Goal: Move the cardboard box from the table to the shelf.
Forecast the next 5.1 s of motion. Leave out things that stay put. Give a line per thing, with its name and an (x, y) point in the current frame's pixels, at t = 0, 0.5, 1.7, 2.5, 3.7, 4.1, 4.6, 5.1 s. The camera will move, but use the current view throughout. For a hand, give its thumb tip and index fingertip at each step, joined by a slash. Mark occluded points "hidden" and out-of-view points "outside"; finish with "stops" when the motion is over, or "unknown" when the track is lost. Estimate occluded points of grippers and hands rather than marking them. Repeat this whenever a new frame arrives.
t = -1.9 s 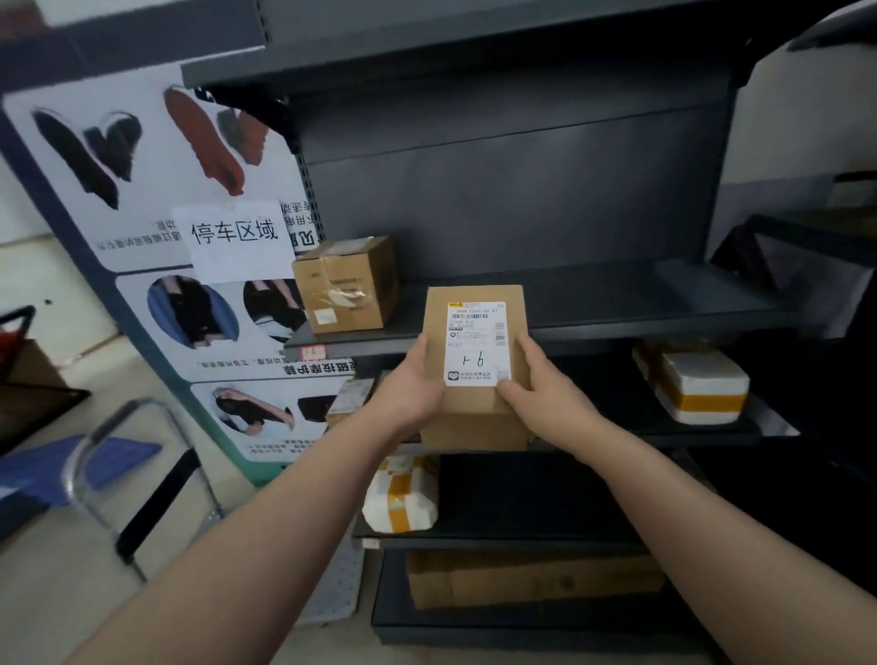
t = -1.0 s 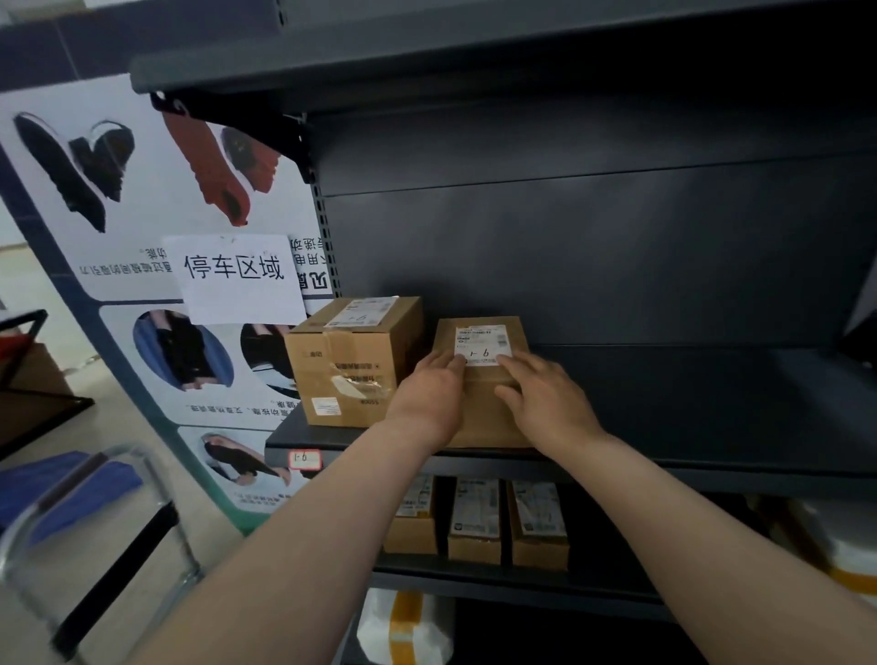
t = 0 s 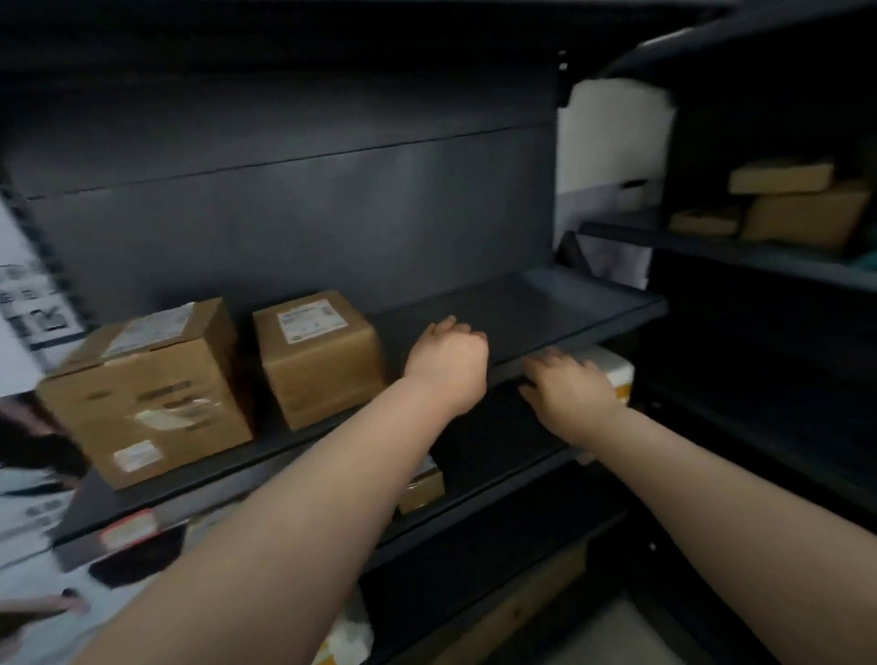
left hand: (472, 365)/(473, 346) outside unknown
right hand: (522, 387)/(524, 362) outside unknown

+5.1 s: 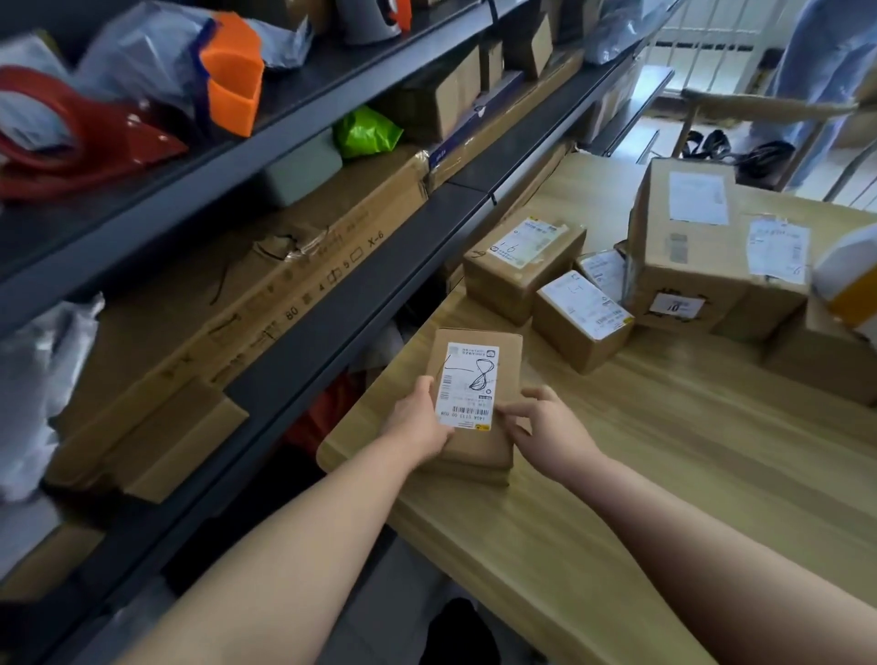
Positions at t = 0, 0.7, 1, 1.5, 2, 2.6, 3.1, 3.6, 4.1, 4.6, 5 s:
cardboard box marked with a large 8: (473, 400) (470, 377) (477, 385) (477, 385) (477, 385) (477, 385) (477, 385) (477, 385) (477, 385) (477, 385) hidden
long cardboard box labeled 1-8: (685, 247) (685, 247) (685, 247) (686, 237) (699, 260) (709, 371) (676, 493) (662, 526) (642, 541) outside outside
left hand: (451, 427)/(432, 380) (459, 388)/(452, 354) (557, 325)/(548, 294) (672, 278)/(658, 251) (695, 318)/(670, 280) (700, 481)/(674, 403) (638, 561)/(609, 493) (621, 611)/(598, 550) (622, 654)/(582, 539) outside outside
right hand: (507, 421)/(489, 406) (516, 397)/(502, 371) (636, 343)/(628, 322) (729, 264)/(755, 253) (753, 295)/(769, 281) (774, 462)/(787, 431) (702, 600)/(755, 560) (695, 654)/(746, 587) (689, 661)/(730, 567) outside outside

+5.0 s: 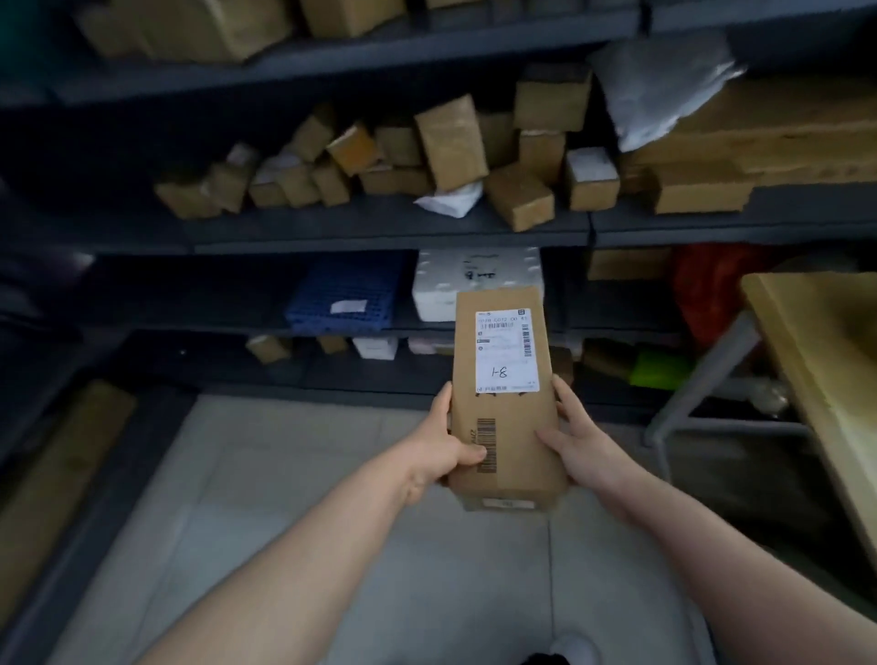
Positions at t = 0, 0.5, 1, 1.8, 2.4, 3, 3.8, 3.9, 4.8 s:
long cardboard box labeled 1-8: (506, 394) (148, 462) outside outside outside outside outside stops
left hand: (483, 458)/(461, 382) (153, 529)/(128, 464) outside outside outside outside outside outside outside
right hand: (537, 417)/(554, 365) (202, 464)/(206, 406) outside outside outside outside outside outside outside

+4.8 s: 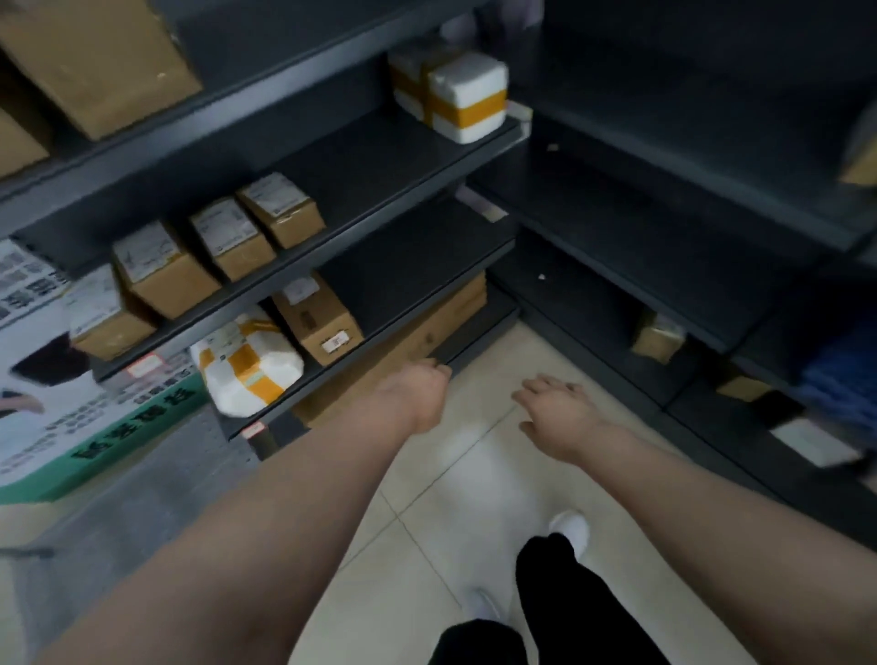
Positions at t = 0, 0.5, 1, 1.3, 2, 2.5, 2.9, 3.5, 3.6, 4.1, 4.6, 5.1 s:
left hand: (427, 400)/(439, 373) outside unknown
right hand: (522, 417)/(513, 388) outside unknown

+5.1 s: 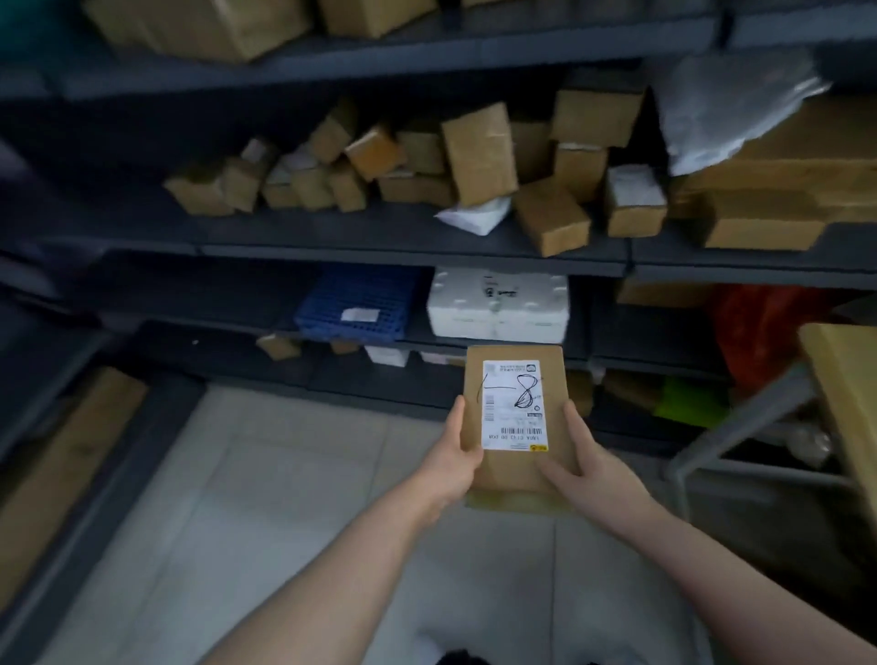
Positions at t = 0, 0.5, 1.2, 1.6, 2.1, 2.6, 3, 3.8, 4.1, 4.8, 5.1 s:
cardboard box marked with a large 8: (517, 425) (225, 432) (31, 396) outside outside outside outside outside stops
left hand: (481, 444)/(461, 394) (184, 461)/(170, 423) (10, 389)/outside outside outside outside outside outside outside outside outside
right hand: (536, 450)/(569, 392) (234, 445)/(248, 380) (61, 392)/(47, 347) outside outside outside outside outside outside outside outside/(23, 399)

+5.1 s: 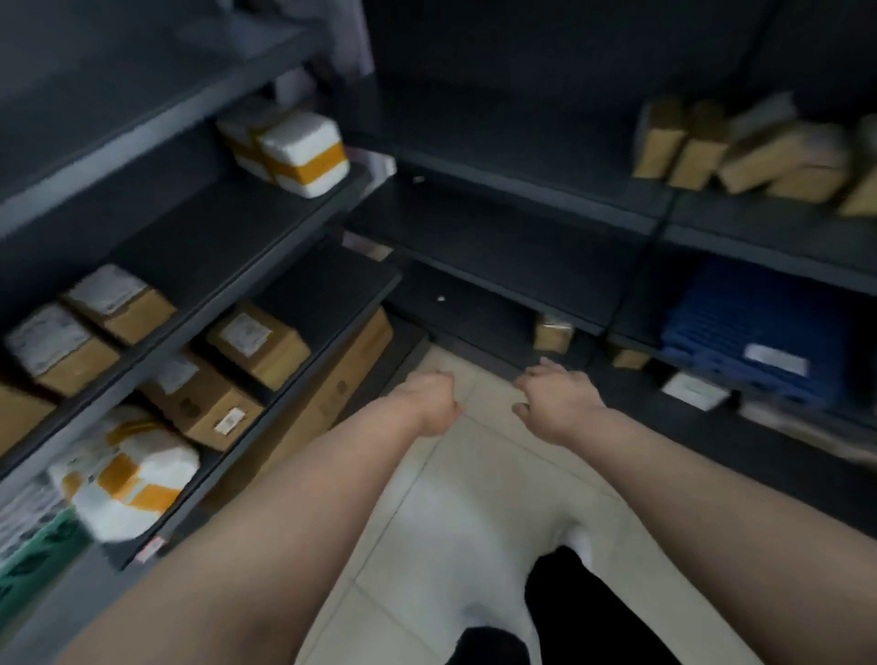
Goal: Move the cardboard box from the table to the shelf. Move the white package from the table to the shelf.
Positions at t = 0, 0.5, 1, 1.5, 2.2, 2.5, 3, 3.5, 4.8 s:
left hand: (464, 401)/(445, 379) outside outside unknown
right hand: (515, 397)/(516, 377) outside outside unknown

